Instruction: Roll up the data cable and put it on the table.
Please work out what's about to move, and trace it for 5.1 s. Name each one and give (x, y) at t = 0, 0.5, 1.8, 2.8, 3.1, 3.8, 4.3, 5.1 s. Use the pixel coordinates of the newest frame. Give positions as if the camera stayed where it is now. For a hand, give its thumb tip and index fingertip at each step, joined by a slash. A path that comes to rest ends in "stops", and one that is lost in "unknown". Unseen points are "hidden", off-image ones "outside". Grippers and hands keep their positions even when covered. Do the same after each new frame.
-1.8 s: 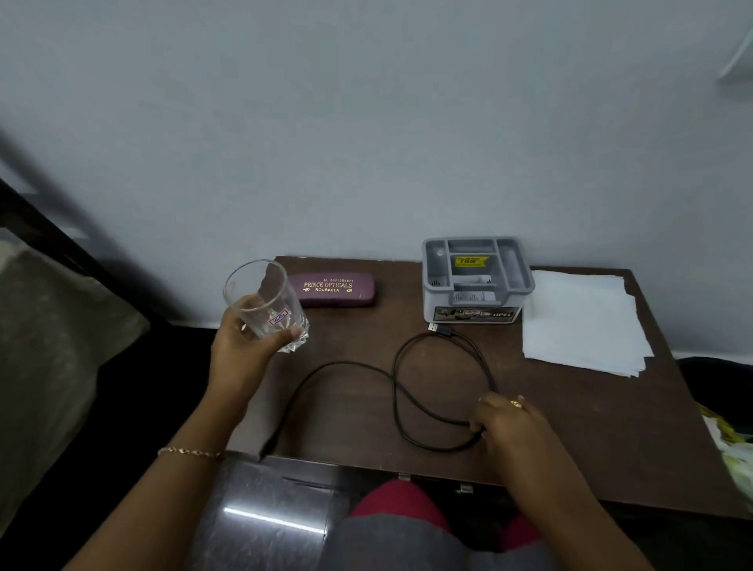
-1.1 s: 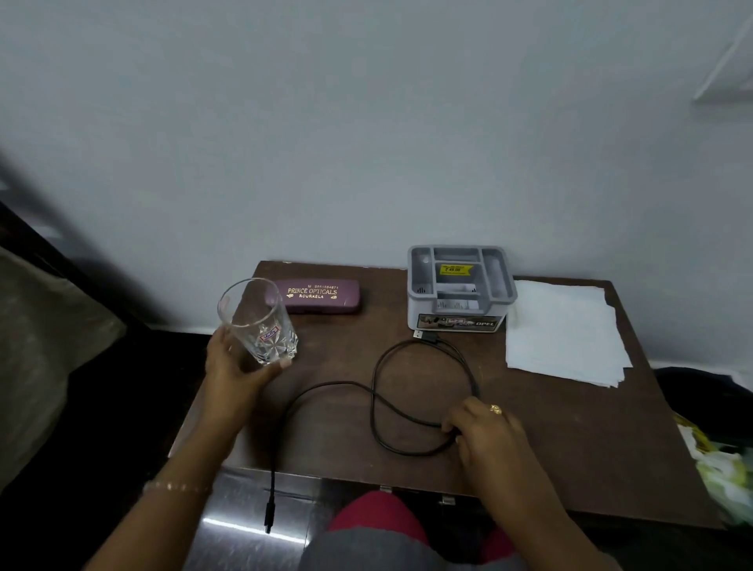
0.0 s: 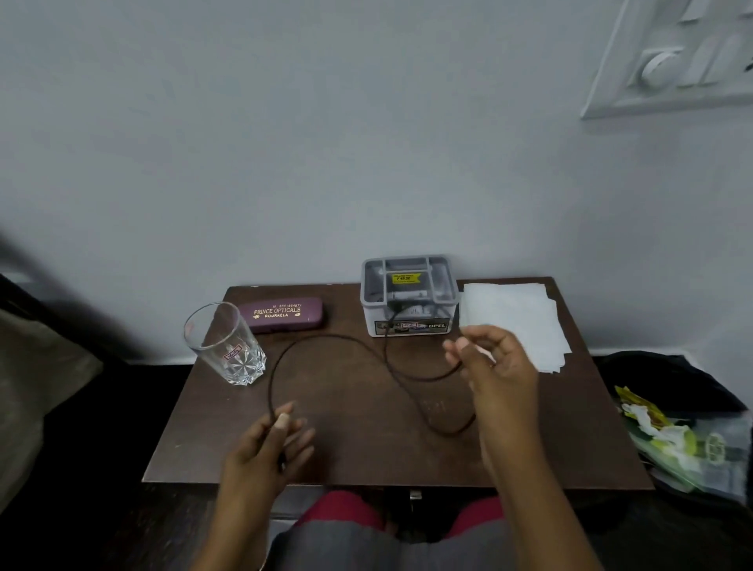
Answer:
black data cable: (391, 372) (394, 376) (387, 367) (406, 358) (402, 334) (380, 314) (391, 360) (392, 331)
left hand: (294, 414)/(299, 405) (329, 398)/(326, 376) (416, 310)/(447, 268) (391, 314)/(411, 354) (376, 285)/(424, 281) (353, 284)/(392, 312) (408, 298)/(426, 298) (357, 293)/(392, 301)
right hand: (458, 341)/(463, 330) (464, 387)/(468, 363) (373, 358)/(363, 345) (431, 322)/(420, 316) (435, 324)/(415, 313) (472, 317)/(452, 304) (384, 371)/(369, 373) (432, 310)/(407, 313)

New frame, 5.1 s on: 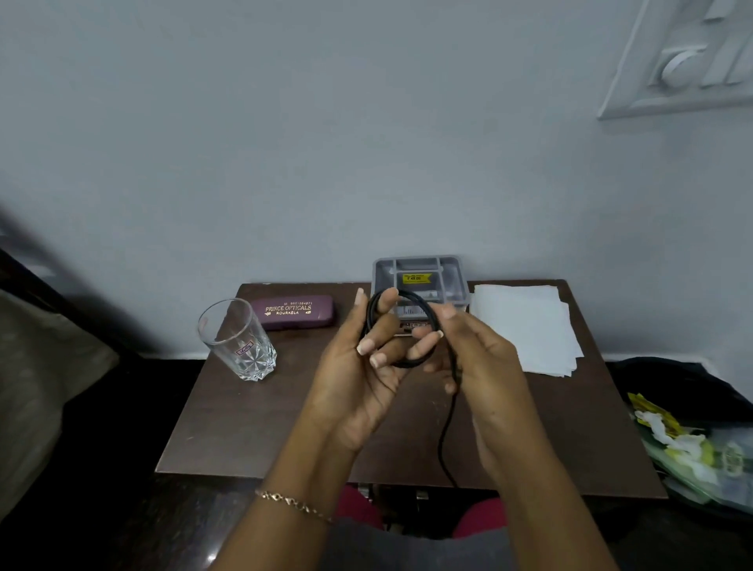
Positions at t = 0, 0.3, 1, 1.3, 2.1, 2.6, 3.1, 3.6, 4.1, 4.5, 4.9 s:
black data cable: (404, 330) (416, 353) (412, 382) (416, 370) (404, 350) (402, 351) (382, 348) (322, 330) (341, 307) (361, 314) (396, 308)
left hand: (370, 291)/(405, 300) (383, 332)/(415, 338) (390, 330)/(411, 366) (396, 336)/(428, 357) (365, 317)/(406, 336) (372, 304)/(394, 339) (342, 304)/(357, 316) (279, 291)/(297, 294) (295, 280)/(328, 271) (342, 288)/(369, 269) unknown
right hand: (444, 309)/(419, 312) (444, 323)/(436, 310) (420, 336)/(403, 331) (426, 324)/(416, 322) (429, 319)/(410, 327) (416, 315)/(402, 316) (410, 327)/(394, 323) (378, 413)/(371, 432) (422, 370)/(412, 368) (448, 397)/(428, 372) (432, 373)/(406, 350)

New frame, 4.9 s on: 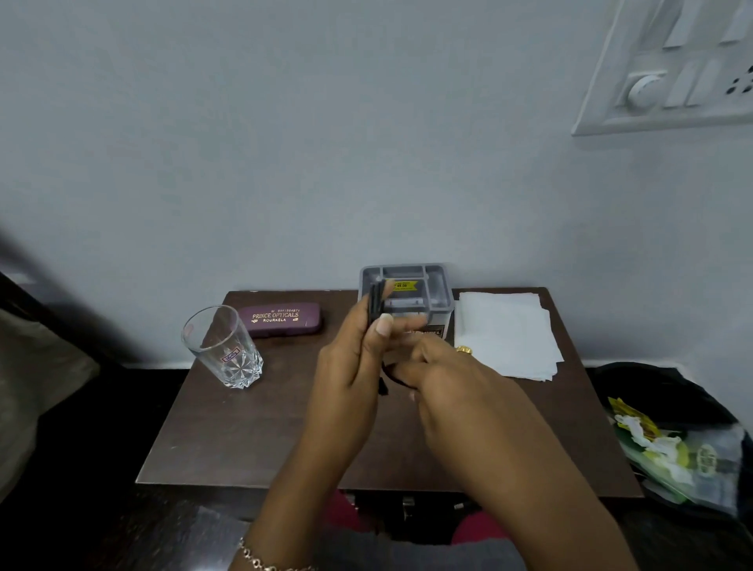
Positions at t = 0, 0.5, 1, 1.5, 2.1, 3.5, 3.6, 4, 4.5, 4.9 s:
black data cable: (376, 312) (399, 387) (387, 348) (400, 368) (412, 369) (401, 424) (398, 416) (411, 390) (412, 404) (396, 404)
right hand: (410, 374)/(386, 353) (391, 346)/(395, 331) (429, 323)/(390, 335) (424, 332)/(407, 361) (428, 329)/(410, 332) (393, 384)/(392, 391) (392, 370)/(393, 383) (433, 338)/(422, 346) (446, 355)/(434, 352) (416, 413)/(405, 402)

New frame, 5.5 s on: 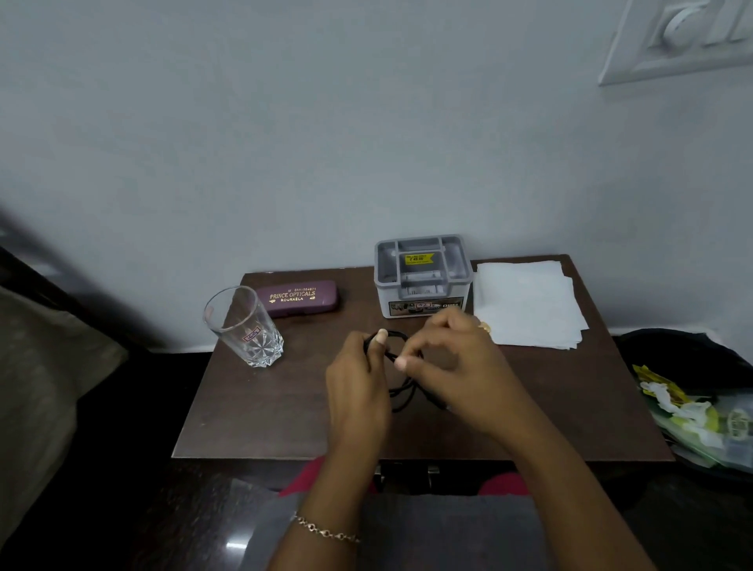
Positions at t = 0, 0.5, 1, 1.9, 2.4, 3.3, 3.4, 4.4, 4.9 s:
black data cable: (398, 372) (400, 357) (423, 375) (398, 363) (373, 355) (413, 341) (421, 338) (444, 339) (434, 339)
left hand: (377, 326)/(382, 346) (375, 322)/(393, 333) (405, 328)/(406, 353) (383, 329)/(382, 319) (352, 323)/(363, 333) (382, 322)/(405, 331) (377, 323)/(408, 325) (408, 357)/(406, 337) (424, 342)/(401, 325)
right hand: (398, 358)/(401, 360) (434, 360)/(420, 343) (416, 384)/(407, 381) (400, 349)/(407, 331) (395, 362)/(401, 356) (423, 324)/(409, 325) (436, 317)/(418, 319) (457, 314)/(447, 305) (447, 316)/(436, 308)

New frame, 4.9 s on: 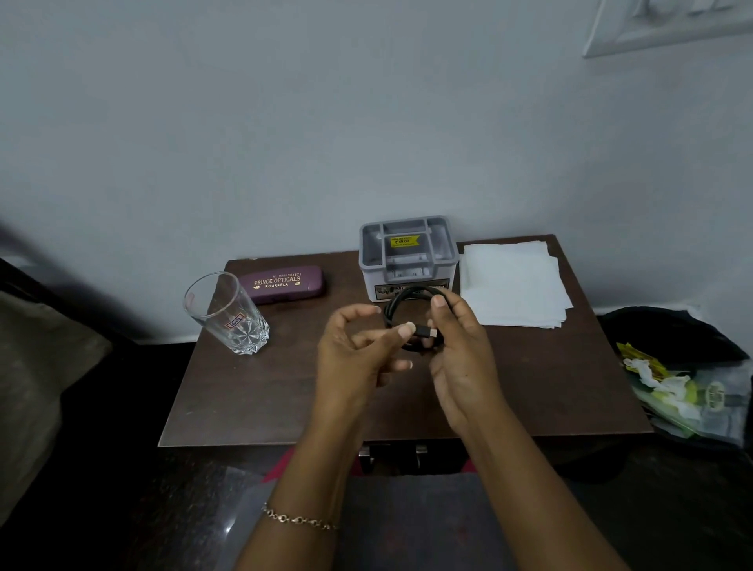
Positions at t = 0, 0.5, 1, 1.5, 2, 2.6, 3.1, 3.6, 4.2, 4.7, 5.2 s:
clear drinking glass: (228, 313) (228, 313) (228, 313) (228, 313) (228, 313) (228, 313) (228, 313) (228, 313) (262, 297) (456, 323) (457, 326)
black data cable: (416, 319) (405, 318) (421, 317) (428, 328) (382, 341) (376, 350) (369, 350) (369, 350) (369, 350) (369, 350) (381, 353)
left hand: (409, 324)/(386, 308) (401, 327)/(400, 325) (418, 342)/(428, 332) (410, 371)/(423, 365) (371, 336)/(383, 336) (359, 353)/(364, 348) (347, 347)/(345, 346) (238, 389)/(198, 362) (277, 336)/(254, 294) (450, 356)/(433, 318) (394, 365)/(380, 315)
right hand: (433, 297)/(422, 289) (427, 295)/(419, 284) (439, 297)/(432, 291) (444, 301)/(432, 296) (402, 329)/(398, 310) (397, 350)/(397, 330) (403, 341)/(401, 340) (294, 342)/(306, 301) (253, 335)/(267, 280) (442, 360)/(462, 308) (450, 420)/(478, 381)

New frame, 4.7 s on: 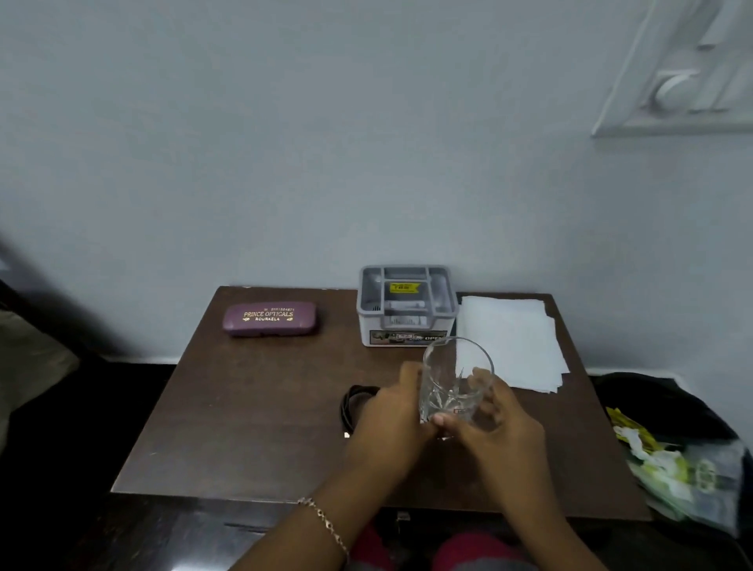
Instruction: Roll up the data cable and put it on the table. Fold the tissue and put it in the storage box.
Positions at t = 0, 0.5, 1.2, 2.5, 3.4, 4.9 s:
clear drinking glass: (453, 384) (454, 387) (454, 387) (440, 380) (283, 345) (283, 345)
black data cable: (358, 409) (373, 413) (287, 400) (236, 389) stops
stack of white tissues: (513, 340) (513, 340) (513, 340) (513, 340) (513, 340) (466, 427)
left hand: (443, 419)/(428, 375) (384, 424)/(374, 367) (280, 399)/(277, 395) (427, 423)/(422, 372) (381, 428)/(358, 377) (459, 471)/(439, 410)
right hand: (436, 424)/(461, 369) (439, 490)/(471, 447) (302, 405)/(320, 386) (430, 434)/(449, 380) (438, 371)/(437, 359) (523, 381)/(516, 384)

